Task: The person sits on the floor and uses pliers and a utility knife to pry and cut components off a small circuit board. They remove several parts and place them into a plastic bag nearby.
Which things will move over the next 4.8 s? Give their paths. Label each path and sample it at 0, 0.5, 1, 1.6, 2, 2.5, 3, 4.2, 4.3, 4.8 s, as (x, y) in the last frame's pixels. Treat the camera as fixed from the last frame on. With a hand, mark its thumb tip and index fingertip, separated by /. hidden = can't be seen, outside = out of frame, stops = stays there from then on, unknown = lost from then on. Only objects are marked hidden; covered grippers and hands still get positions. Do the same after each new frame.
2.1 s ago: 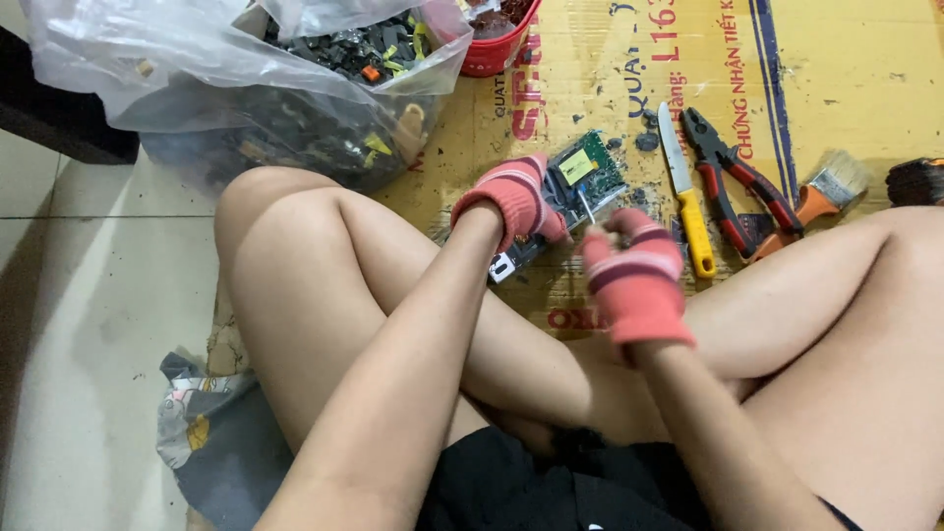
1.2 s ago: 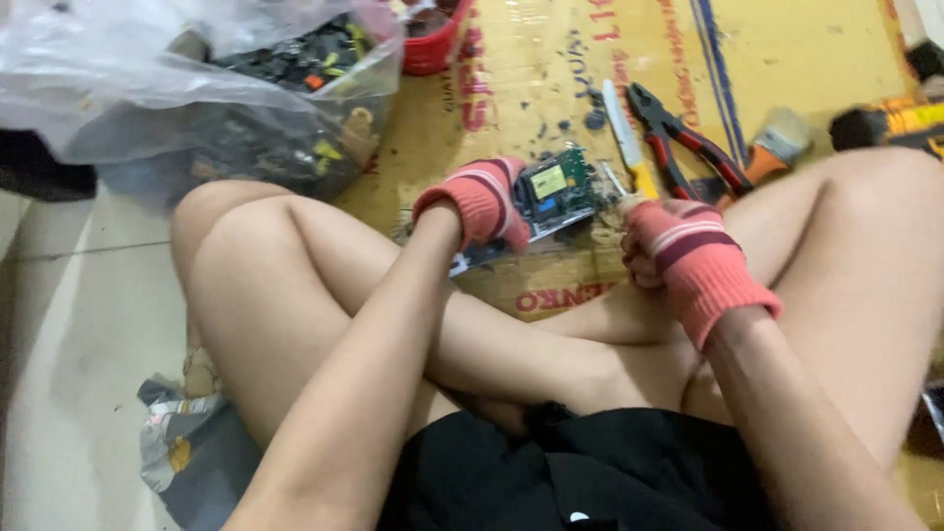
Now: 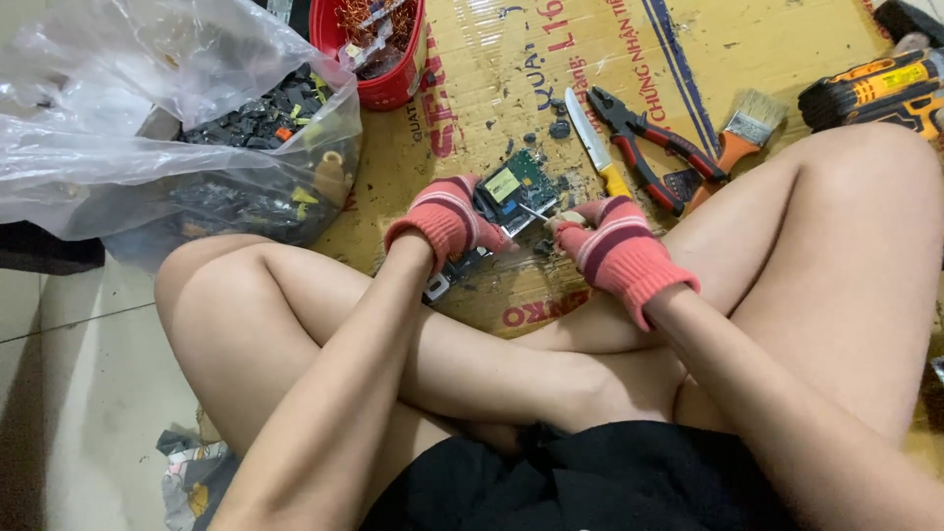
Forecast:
short screwdriver with tan handle: (555, 223) (539, 228) (517, 241) (555, 214) (537, 228) (517, 232) (545, 218) (524, 229) (518, 232) (537, 225)
left hand: (510, 248)/(481, 189) (507, 247)/(477, 188) (503, 242)/(479, 201) (503, 245)/(476, 199) (499, 244)/(467, 187) (492, 233)/(454, 181) (502, 243)/(473, 194) (500, 247)/(471, 192) (501, 246)/(472, 191) (489, 246)/(459, 192)
right hand: (564, 232)/(563, 223) (544, 236)/(552, 231) (507, 236)/(518, 240) (570, 214)/(567, 221) (541, 231)/(551, 229) (510, 232)/(522, 238) (567, 215)/(568, 211) (521, 232)/(536, 235) (516, 229)/(529, 235) (542, 231)/(544, 227)

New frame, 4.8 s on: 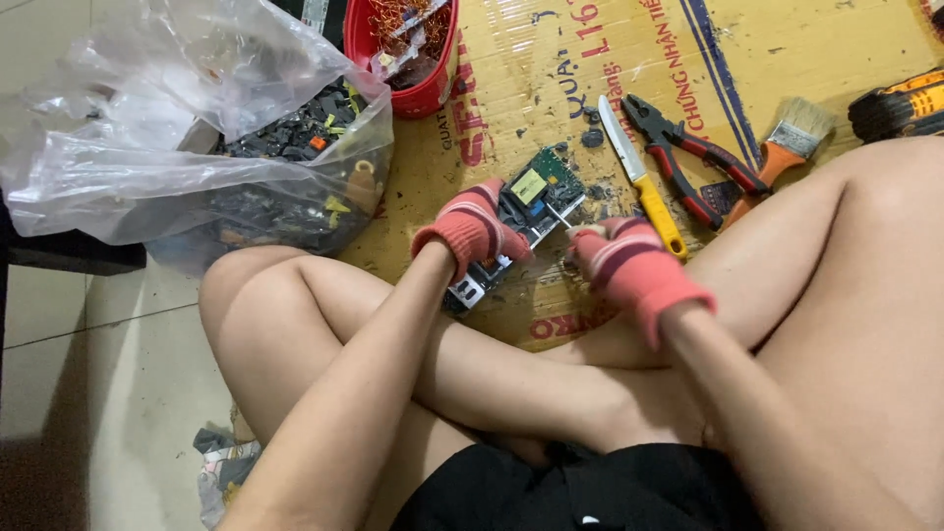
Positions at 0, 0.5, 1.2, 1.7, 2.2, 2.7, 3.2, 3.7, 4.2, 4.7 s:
green circuit board: (521, 218) (521, 218) (518, 215) (525, 216) (511, 216) (525, 222) (519, 228) stops
short screwdriver with tan handle: (575, 232) (571, 229) (555, 231) (548, 233) (634, 177) (576, 236) stops
red and black pliers: (679, 148) (679, 148) (679, 148) (679, 148) (679, 148) (680, 159) (628, 184) (587, 225) (556, 239) (515, 288)
left hand: (528, 254)/(497, 199) (533, 259)/(504, 199) (531, 256)/(496, 199) (535, 253)/(501, 195) (532, 259)/(503, 197) (540, 263)/(510, 196) (529, 266)/(497, 208) (515, 282)/(492, 237) (513, 278)/(490, 253) (516, 275)/(493, 237)
right hand: (584, 242)/(585, 237) (578, 233)/(585, 227) (555, 233)/(575, 237) (551, 230)/(569, 237) (627, 197)/(654, 189) (677, 204)/(728, 183) (668, 210)/(653, 202) (636, 249)/(661, 223) (603, 262)/(625, 254) (613, 351)/(626, 344)

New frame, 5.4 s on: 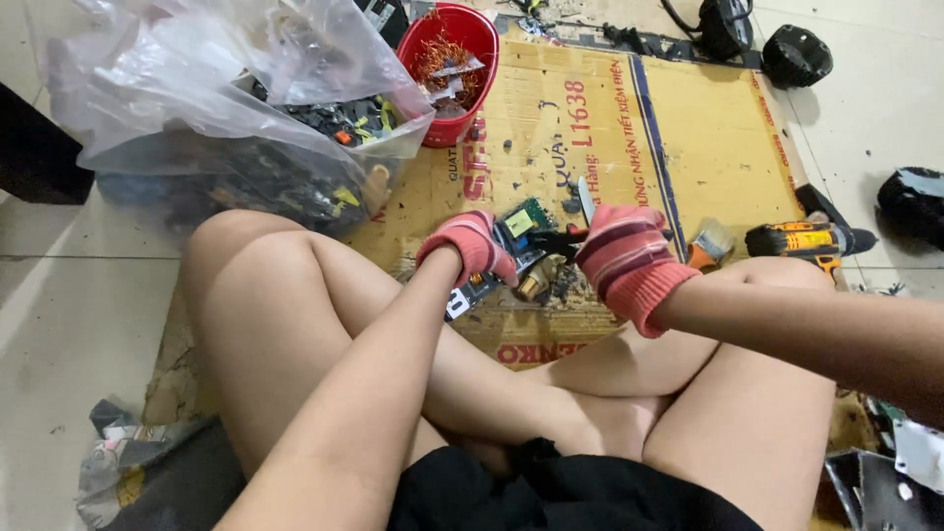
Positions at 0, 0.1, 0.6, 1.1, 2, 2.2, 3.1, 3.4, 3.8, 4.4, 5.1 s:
green circuit board: (509, 248) (507, 247) (512, 241) (522, 238) (525, 236) (523, 236) (505, 233) (508, 236) (502, 235) (485, 241) (483, 224)
red and black pliers: (575, 243) (572, 242) (573, 267) (606, 256) (590, 236) (592, 239) (611, 237) (586, 223) (573, 239) (560, 243) (567, 251)
left hand: (498, 285)/(486, 244) (507, 284)/(486, 241) (515, 278)/(492, 243) (515, 279)/(495, 238) (517, 282)/(491, 222) (515, 282)/(489, 225) (509, 279)/(483, 224) (509, 280)/(484, 222) (506, 279)/(481, 222) (508, 282)/(482, 237) (503, 278)/(478, 234)
right hand: (590, 248)/(609, 246) (589, 263)/(605, 258) (577, 249)/(568, 272) (577, 305)/(579, 296) (621, 266)/(630, 238) (610, 258)/(628, 244) (625, 269)/(624, 257) (636, 265)/(616, 232) (578, 271)/(602, 249) (605, 283)/(596, 271) (590, 260)/(587, 266)

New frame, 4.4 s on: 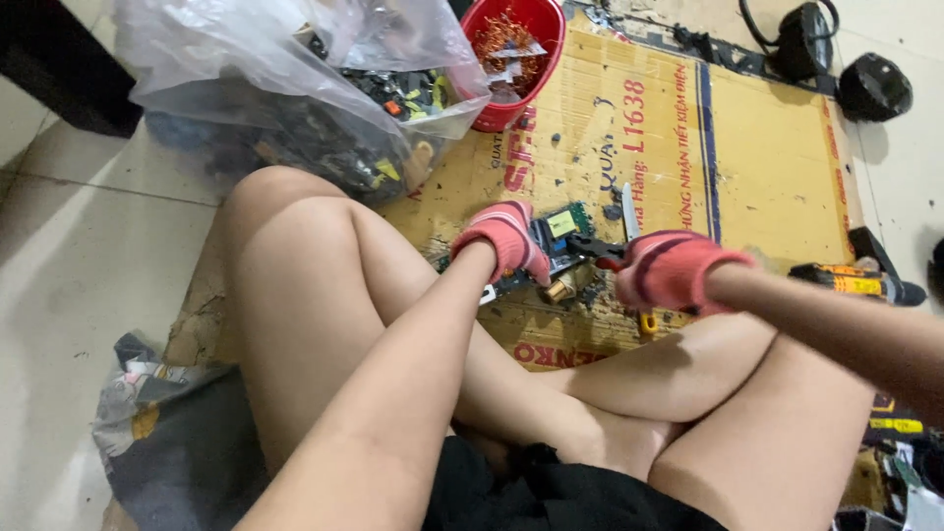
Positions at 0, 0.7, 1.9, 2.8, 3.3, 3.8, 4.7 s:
green circuit board: (544, 248) (546, 230) (790, 290) stops
red and black pliers: (612, 258) (617, 272) (721, 343) (685, 357) (679, 357) (681, 360) (668, 358)
left hand: (544, 286)/(523, 234) (541, 281)/(520, 231) (671, 223)/(660, 229) (475, 96)/(449, 61) (680, 264)/(679, 250) (750, 313)/(708, 309) (739, 312)/(731, 320)
right hand: (647, 305)/(638, 291) (635, 279)/(630, 285) (784, 427)/(740, 395) (714, 419)/(688, 402) (708, 411)/(681, 396) (707, 409)/(683, 393) (694, 403)/(669, 386)

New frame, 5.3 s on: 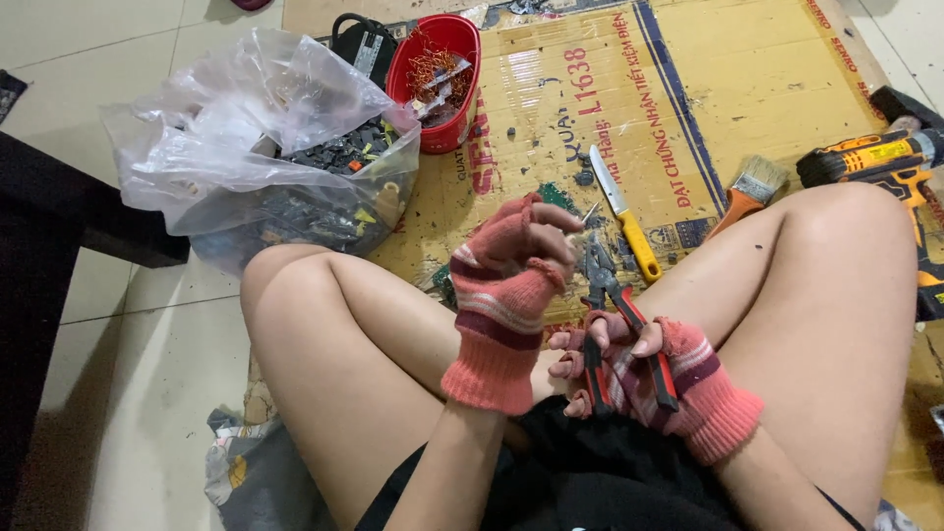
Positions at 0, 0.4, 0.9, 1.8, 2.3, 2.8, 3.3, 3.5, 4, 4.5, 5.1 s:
green circuit board: (549, 204) (549, 204) (512, 229) (502, 227) (523, 232) stops
short screwdriver with tan handle: (584, 221) (584, 221) (584, 221) (550, 224) (577, 262) (548, 248) (504, 220) (503, 233) (520, 254) (529, 260) (536, 244)
red and black pliers: (612, 308) (639, 287) (684, 193) (691, 202) stops
left hand: (578, 247)/(567, 265) (521, 263)/(537, 266) (523, 247)/(481, 218) (521, 264)/(477, 228) (535, 273)/(492, 205) (532, 272)/(495, 211) (528, 270)/(499, 213) (529, 270)/(499, 213) (534, 265)/(499, 210) stops
right hand: (651, 346)/(618, 340) (648, 326)/(613, 323) (691, 221)/(733, 231) (573, 249)/(598, 263) (613, 296)/(614, 271) (596, 284)/(588, 267) (561, 264)/(566, 249) (554, 268)/(562, 255) (546, 279)/(561, 266) (544, 288)/(560, 274) (591, 254)/(590, 236)

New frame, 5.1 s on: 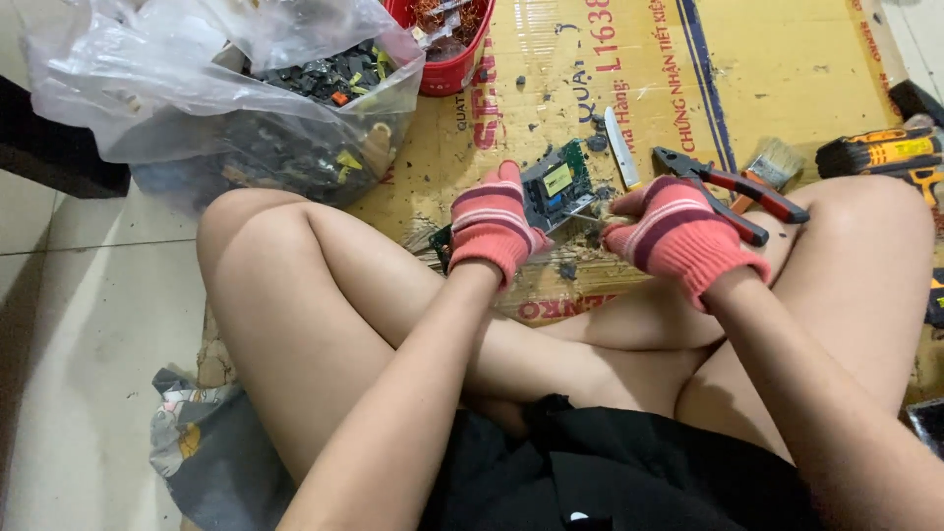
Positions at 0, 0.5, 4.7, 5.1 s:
short screwdriver with tan handle: (608, 223) hidden (603, 252) (595, 248)
right hand: (613, 231)/(610, 210) (572, 242)/(582, 224) (606, 269)/(598, 248) (592, 268)/(590, 248)

